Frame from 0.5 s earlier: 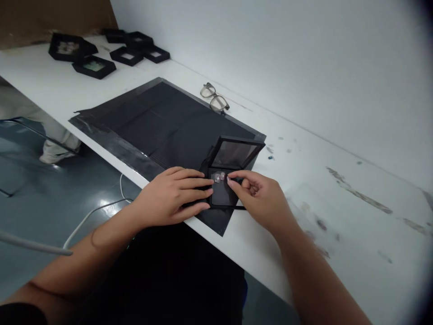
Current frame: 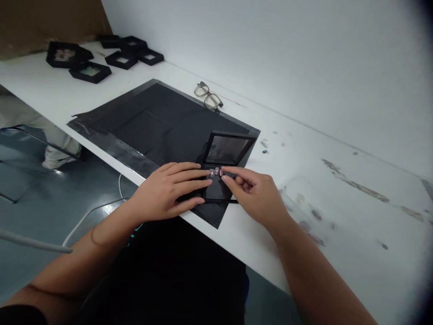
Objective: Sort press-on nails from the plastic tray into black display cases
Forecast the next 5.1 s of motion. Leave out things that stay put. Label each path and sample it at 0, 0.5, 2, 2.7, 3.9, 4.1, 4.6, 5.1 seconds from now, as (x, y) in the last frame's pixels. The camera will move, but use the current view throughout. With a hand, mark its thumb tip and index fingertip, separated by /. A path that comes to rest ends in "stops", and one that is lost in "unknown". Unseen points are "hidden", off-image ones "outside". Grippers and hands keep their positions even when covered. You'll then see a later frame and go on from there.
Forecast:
small pink and gold press-on nail: hidden hidden hidden (336, 209) (364, 217) (292, 196) (227, 173) (226, 181)
left hand: (201, 202)/(212, 183) (202, 202)/(214, 183) (195, 193)/(209, 183) (197, 193)/(210, 183) (198, 195)/(210, 183) (200, 197)/(210, 185) (202, 201)/(210, 185) (202, 202)/(209, 185)
right hand: (225, 177)/(221, 170) (335, 195)/(334, 188) (316, 206)/(312, 208) (343, 217)/(336, 206) (371, 216)/(382, 220) (301, 197)/(293, 200) (238, 174)/(226, 173) (232, 183)/(225, 182)

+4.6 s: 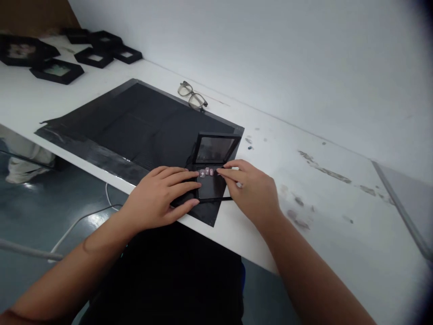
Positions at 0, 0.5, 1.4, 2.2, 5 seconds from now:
small pink and gold press-on nail: (217, 172) (217, 179) (220, 180) (212, 170) (209, 168)
left hand: (196, 201)/(202, 185) (195, 203)/(201, 186) (192, 199)/(201, 187) (193, 199)/(199, 186) (195, 195)/(202, 171)
right hand: (228, 172)/(217, 171) (222, 181)/(216, 180) (226, 182)/(220, 183) (218, 171)/(211, 172) (345, 221)/(344, 213)

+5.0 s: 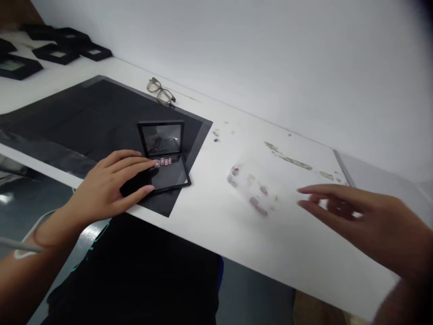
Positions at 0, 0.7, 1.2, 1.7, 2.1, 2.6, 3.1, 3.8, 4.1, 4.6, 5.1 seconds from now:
wide glittery pink press-on nail: hidden hidden (290, 191) (205, 203) (151, 219) (168, 189) (178, 171) (175, 163) stops
left hand: (151, 187)/(156, 163) (148, 184)/(154, 157) (148, 184)/(156, 162) (147, 189)/(152, 165) (153, 231)/(150, 221) (165, 204)/(168, 194) (151, 197)/(155, 176) (150, 202)/(158, 186) (157, 195)/(156, 188) (149, 200)/(159, 195) (263, 228)/(271, 195)
right hand: (290, 202)/(292, 195) (260, 198)/(260, 201) (285, 188)/(287, 187) (217, 205)/(208, 199) (153, 222)/(138, 224) (163, 204)/(158, 187) (175, 176)/(175, 167) (175, 167)/(175, 157) (175, 167)/(173, 156) (212, 192)/(210, 175) (276, 213)/(270, 206)

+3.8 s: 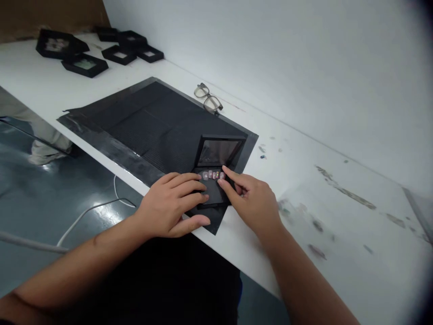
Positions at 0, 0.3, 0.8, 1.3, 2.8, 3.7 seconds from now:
long pale pink press-on nail: hidden hidden hidden (351, 265) (371, 277) (353, 263)
left hand: (210, 220)/(208, 199) (210, 211)/(206, 201) (203, 215)/(217, 214) (334, 279)/(347, 240) (393, 293)/(418, 295) (391, 289)/(365, 275)
right hand: (223, 180)/(221, 168) (224, 180)/(220, 167) (286, 227)/(280, 204) (347, 262)/(335, 249) (385, 274)/(394, 277) (350, 239)/(339, 229)

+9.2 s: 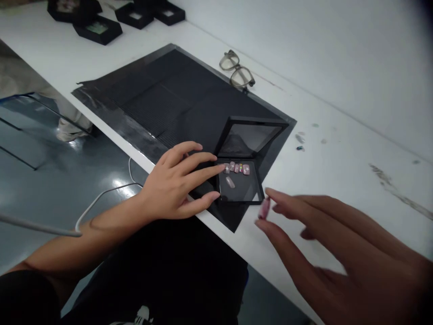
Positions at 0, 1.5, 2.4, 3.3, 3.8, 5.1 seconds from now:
left hand: (215, 195)/(224, 167) (214, 192)/(225, 181) (218, 206)/(230, 187) (215, 206)/(230, 182) stops

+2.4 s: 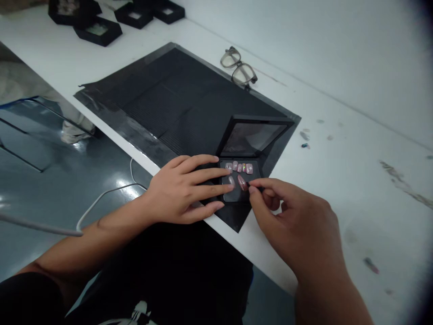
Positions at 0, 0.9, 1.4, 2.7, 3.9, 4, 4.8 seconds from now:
left hand: (221, 206)/(233, 187) (218, 207)/(233, 182) (218, 207)/(232, 183) (217, 206)/(232, 183) (218, 206)/(233, 182) (218, 206)/(233, 182) (206, 200)/(230, 195)
right hand: (254, 190)/(251, 190) (242, 190)/(242, 177) (249, 186)/(242, 179) (247, 189)/(241, 187) (244, 187)/(239, 188) (244, 187)/(238, 190) (372, 256)/(350, 232)

